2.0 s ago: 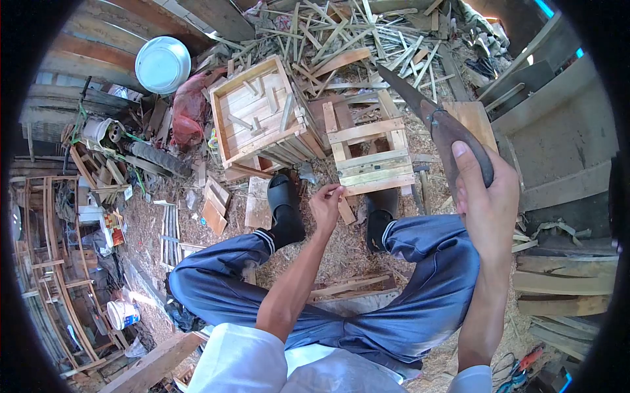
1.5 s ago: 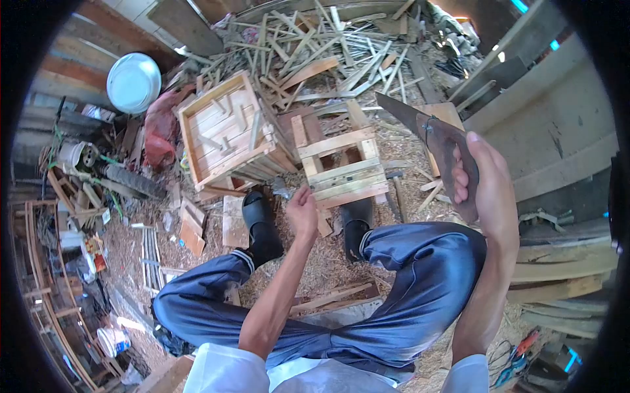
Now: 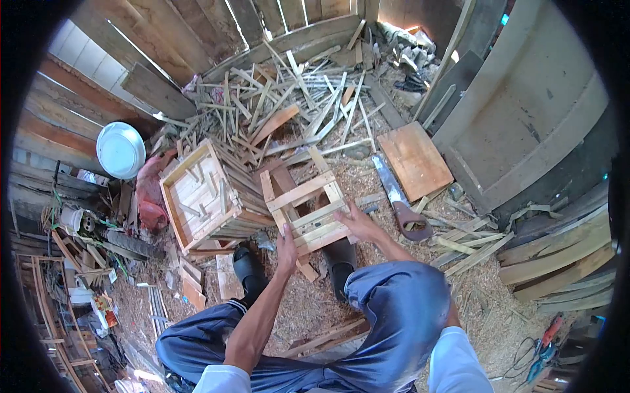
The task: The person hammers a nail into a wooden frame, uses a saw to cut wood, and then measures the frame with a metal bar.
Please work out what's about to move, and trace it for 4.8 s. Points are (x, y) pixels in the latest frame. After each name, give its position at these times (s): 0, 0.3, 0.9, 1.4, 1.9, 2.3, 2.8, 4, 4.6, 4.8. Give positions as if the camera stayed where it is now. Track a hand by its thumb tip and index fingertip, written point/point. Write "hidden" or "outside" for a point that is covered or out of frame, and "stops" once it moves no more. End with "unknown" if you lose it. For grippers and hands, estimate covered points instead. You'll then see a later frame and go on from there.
small slatted wooden frame: (307, 206) (320, 176) (336, 170) stops
flat grey weathered strip: hidden hidden hidden hidden (474, 230) (474, 231) (473, 227) (494, 225) (495, 211) (486, 211)
bunch of thin wooden slats: (463, 242) (463, 242) (463, 242) (463, 242) (463, 242) (468, 242) (469, 240) (478, 236) (468, 238) (471, 235)
long pale wooden slat: (480, 254) (480, 254) (480, 254) (480, 254) (472, 256) (476, 251) (485, 247) (507, 247) (500, 273) (500, 273)
left hand: (284, 223)/(292, 222) (293, 189)/(301, 191) (312, 169)/(299, 167) (375, 249)/(379, 248) (440, 239)/(445, 232) (453, 247)/(454, 228) (454, 251)/(456, 222) (477, 234)/(477, 219) (472, 222)/(471, 215) (460, 219)/(464, 209)
right hand: (334, 211)/(346, 196) (348, 182)/(354, 175) (360, 167)/(370, 161) (448, 254)/(449, 250) (472, 252)/(477, 253) (470, 242)/(473, 241) (471, 250)/(476, 235) (503, 231)/(507, 230) (502, 230)/(511, 225) (467, 248)/(469, 248)

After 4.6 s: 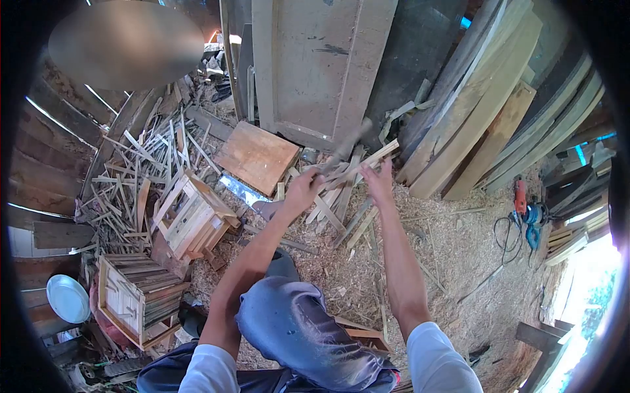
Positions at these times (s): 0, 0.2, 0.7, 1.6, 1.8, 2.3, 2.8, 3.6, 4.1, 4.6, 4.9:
flat grey weathered strip: (341, 152) (335, 157) (303, 161) (277, 149) (229, 145) (67, 320) (73, 341) (70, 307) (74, 315) (116, 350) (118, 347)
left hand: (324, 179)/(321, 172) (313, 182)/(313, 171) (302, 181)/(302, 175) (253, 117)/(256, 107) (174, 116)/(185, 107) unknown
right hand: (366, 161)/(376, 149) (353, 197)/(357, 194) (338, 194)/(338, 191) (298, 198)/(300, 187) (271, 190)/(271, 179) (54, 217)/(51, 202) (40, 274)/(36, 265) (57, 234)/(57, 222) (62, 285)/(62, 276) (120, 285)/(120, 282) (134, 296)/(127, 295)

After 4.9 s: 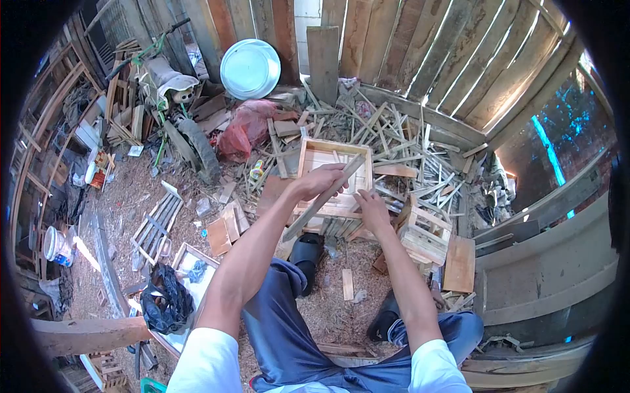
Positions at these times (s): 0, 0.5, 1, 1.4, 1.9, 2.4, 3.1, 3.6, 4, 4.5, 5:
flat grey weathered strip: (324, 197) (354, 214) (430, 226) (432, 228) (424, 228) (422, 226) (422, 236) (421, 235) (419, 229) stops
left hand: (344, 171)/(351, 176) (383, 221)/(393, 207) (458, 239)/(461, 225) (422, 223)/(419, 215) (406, 214)/(403, 215) (406, 211)/(401, 211) (406, 225)/(399, 220) (405, 225)/(397, 222) (405, 220)/(397, 217) stops
right hand: (362, 205)/(358, 195) (390, 258)/(390, 259) (466, 235)/(462, 231) (463, 240)/(462, 237) (452, 239)/(453, 236) (449, 238)/(449, 236) (450, 249)/(451, 246) (447, 247)/(447, 244) (442, 238)/(444, 234) (444, 239)/(446, 237) (447, 234)/(449, 231)

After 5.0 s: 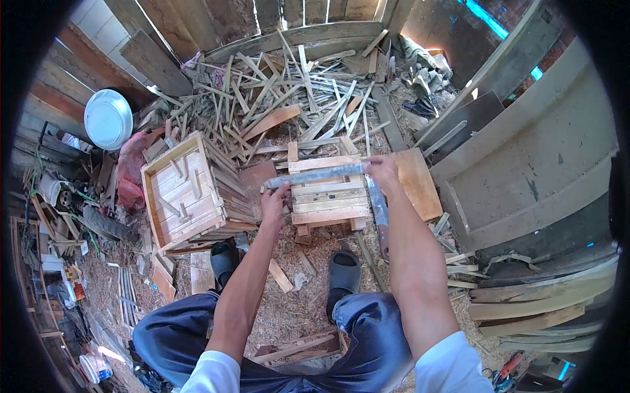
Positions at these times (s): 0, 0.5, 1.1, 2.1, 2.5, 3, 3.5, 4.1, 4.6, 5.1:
left hand: (287, 181)/(284, 183) (286, 166)/(282, 169) (287, 171)/(276, 168) (284, 185)/(267, 171) (294, 183)/(288, 172) (291, 174)/(287, 162) (289, 163)/(285, 156) (294, 164)/(288, 157) (293, 173)/(289, 162) (291, 169)/(289, 159)
right hand: (361, 166)/(364, 160) (367, 156)/(370, 151) (365, 161)/(368, 154) (366, 174)/(367, 168) (365, 173)/(365, 167) (364, 159)/(365, 151) (359, 153)/(363, 147) (357, 157)/(366, 158) (360, 155)/(364, 150) (360, 155)/(363, 150)

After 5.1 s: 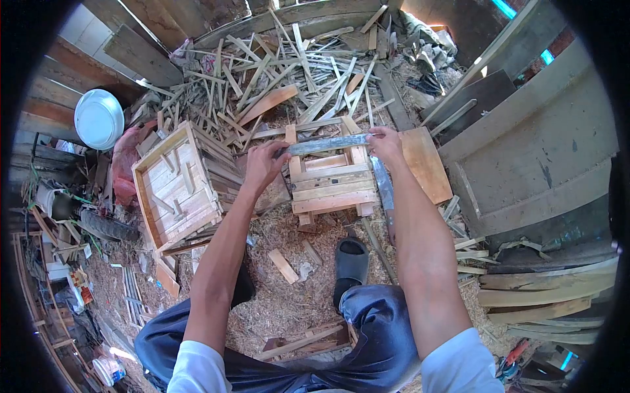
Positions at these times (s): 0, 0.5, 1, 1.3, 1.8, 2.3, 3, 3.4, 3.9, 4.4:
small slatted wooden frame: (330, 171) (330, 171) (330, 171) (330, 171) (330, 171) (330, 171) (330, 171) (330, 171) (329, 172) (318, 182)
flat grey weathered strip: (319, 145) (317, 147) (314, 146) (313, 146) (306, 139) (309, 147) (309, 147) (311, 145) (310, 146) (297, 157)
left hand: (290, 154)/(287, 144) (287, 155)/(275, 144) (286, 146)/(292, 152) (289, 146)/(287, 156) (277, 149)/(277, 154) (282, 149)/(281, 156) (281, 150)/(280, 155) (281, 149)/(282, 157) (282, 148)/(285, 156) (266, 163)/(270, 169)
right hand: (365, 136)/(368, 130) (362, 136)/(367, 131) (362, 136)/(365, 130) (363, 135)/(365, 131) (358, 117)/(358, 115) (360, 131)/(363, 128) (360, 133)/(363, 131) (361, 134)/(364, 131) (362, 133)/(365, 131) (351, 142)/(353, 144)

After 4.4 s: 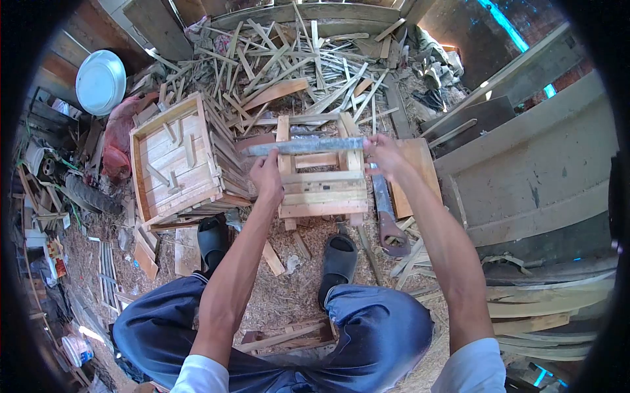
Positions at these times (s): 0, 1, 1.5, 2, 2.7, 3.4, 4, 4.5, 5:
small slatted wooden frame: (321, 174) (324, 188) stops
flat grey weathered strip: (305, 146) (311, 157) (316, 157) (315, 159) (314, 166) (315, 175) (306, 163) (316, 157) (310, 164)
left hand: (272, 148)/(274, 154) (285, 169)/(271, 158) (289, 161)/(297, 149) (329, 167)/(338, 150) (330, 160)/(331, 155) (334, 172)/(326, 165) (329, 165)/(338, 158) (273, 151)/(268, 144) (287, 157)/(281, 153)
right hand: (361, 139)/(362, 142) (366, 157)/(367, 159) (367, 152)/(365, 156) (371, 158)/(366, 154) (382, 172)/(380, 171) (388, 176)/(381, 178) (368, 156)/(365, 159) (368, 162)/(368, 162) (373, 159)/(372, 161)

